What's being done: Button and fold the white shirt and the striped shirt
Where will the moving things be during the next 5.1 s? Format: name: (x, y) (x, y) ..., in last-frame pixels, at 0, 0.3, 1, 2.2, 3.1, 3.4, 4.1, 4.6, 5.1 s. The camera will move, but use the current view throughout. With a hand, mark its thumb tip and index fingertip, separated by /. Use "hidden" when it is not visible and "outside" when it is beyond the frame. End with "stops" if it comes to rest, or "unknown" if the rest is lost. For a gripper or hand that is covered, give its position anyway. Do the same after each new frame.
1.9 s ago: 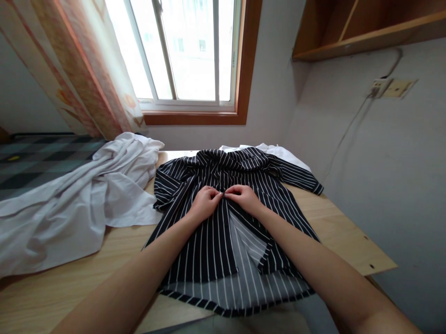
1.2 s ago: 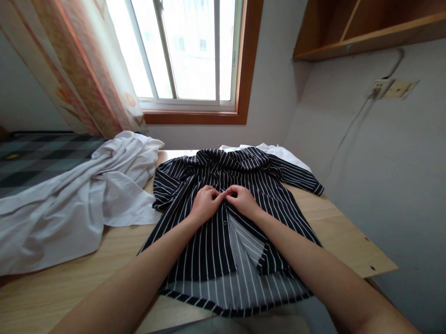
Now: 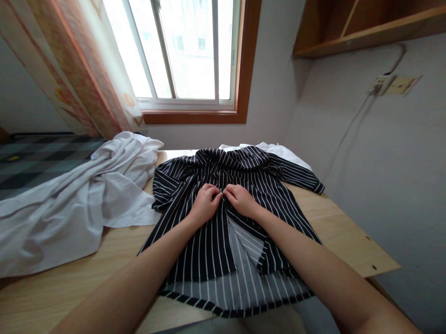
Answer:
left hand: (220, 193)/(221, 197) (220, 195)/(221, 198) (220, 196)/(219, 194) (226, 227)/(224, 227) (229, 214)/(220, 217) (228, 214)/(222, 217) (229, 212)/(223, 215) (230, 212)/(225, 215) (231, 204)/(230, 210)
right hand: (224, 192)/(227, 199) (225, 191)/(226, 198) (227, 193)/(225, 198) (233, 220)/(234, 217) (228, 212)/(226, 208) (228, 214)/(226, 209) (228, 216)/(226, 210) (229, 209)/(226, 209) (229, 206)/(230, 206)

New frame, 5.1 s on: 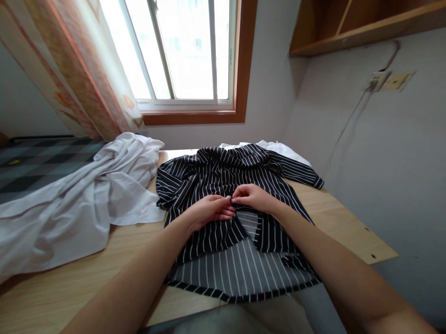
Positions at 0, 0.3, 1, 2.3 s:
left hand: (235, 200)/(233, 206) (233, 196)/(231, 202) (234, 194)/(230, 199) (235, 256)/(244, 241)
right hand: (232, 201)/(233, 201) (229, 200)/(230, 200) (227, 203)/(234, 201) (243, 229)/(248, 218)

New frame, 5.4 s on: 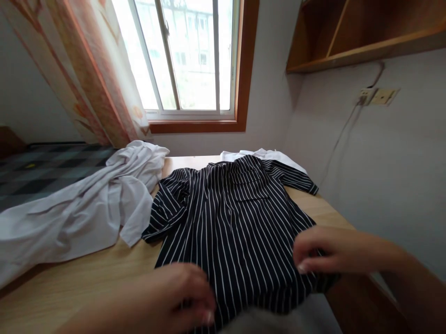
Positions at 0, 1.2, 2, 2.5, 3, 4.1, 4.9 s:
black and white striped shirt: (233, 232) (236, 236) (238, 236) (237, 237) (231, 238) (232, 237) (244, 245)
left hand: (217, 283)/(217, 294) (229, 234)/(233, 228) (226, 203)/(214, 187) (211, 196)/(206, 186) (206, 197)/(195, 185) (189, 188)/(181, 188) (243, 213)/(246, 194)
right hand: (298, 271)/(298, 274) (244, 238)/(238, 217) (266, 193)/(267, 180) (269, 189)/(272, 178) (255, 181)/(258, 174) (272, 182)/(275, 176) (234, 183)/(229, 191)

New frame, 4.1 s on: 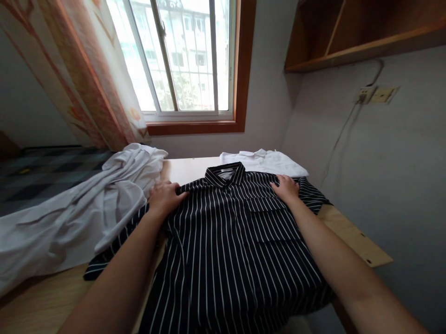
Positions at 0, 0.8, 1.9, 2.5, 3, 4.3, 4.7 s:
black and white striped shirt: (233, 241) (246, 251) (244, 256) (244, 259) (255, 255) (236, 257) (231, 246)
left hand: (187, 191)/(179, 192) (244, 217)/(246, 197) (214, 205)/(219, 190) (216, 204)/(223, 205) (196, 179)/(198, 184) unknown
right hand: (272, 183)/(276, 176) (234, 186)/(229, 194) (224, 251)/(205, 242) (247, 267)/(216, 258) (273, 193)/(266, 196) (298, 149)/(296, 148) (302, 136)/(301, 135)

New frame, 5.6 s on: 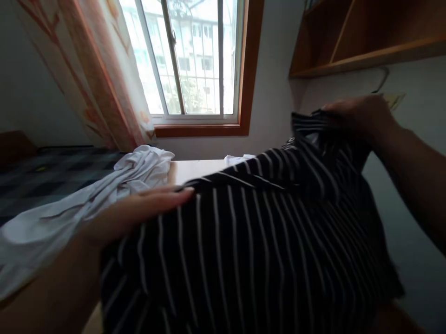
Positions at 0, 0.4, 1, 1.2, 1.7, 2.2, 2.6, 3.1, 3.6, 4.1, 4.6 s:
black and white striped shirt: (254, 241) (235, 248) (230, 254) (229, 254) (226, 249) (226, 246) (226, 245) (228, 246) (231, 246) stops
right hand: (318, 115)/(320, 113) (269, 163)/(270, 164) (265, 190)/(258, 184) (259, 186)/(255, 183) (252, 181)/(248, 174) (243, 176)/(243, 178) (247, 168)/(249, 164) (254, 201)/(256, 189) (264, 199)/(265, 190) (262, 196)/(263, 187) (236, 217)/(233, 203)

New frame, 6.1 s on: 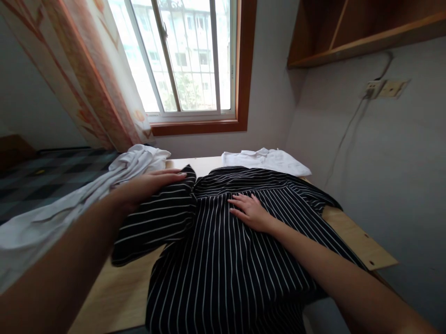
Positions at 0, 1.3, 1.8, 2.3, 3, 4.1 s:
black and white striped shirt: (230, 249) (237, 251) (237, 251) (239, 248) (241, 243) (231, 239)
left hand: (184, 174)/(185, 177) (212, 214)/(205, 197) (212, 215)/(205, 197) (200, 192)/(208, 182) (189, 179)/(188, 182) (192, 177)/(192, 172)
right hand: (231, 209)/(227, 202) (262, 212)/(264, 217) (252, 203)/(258, 209) (245, 203)/(247, 205) (240, 208)/(246, 209) (238, 197)/(236, 190)

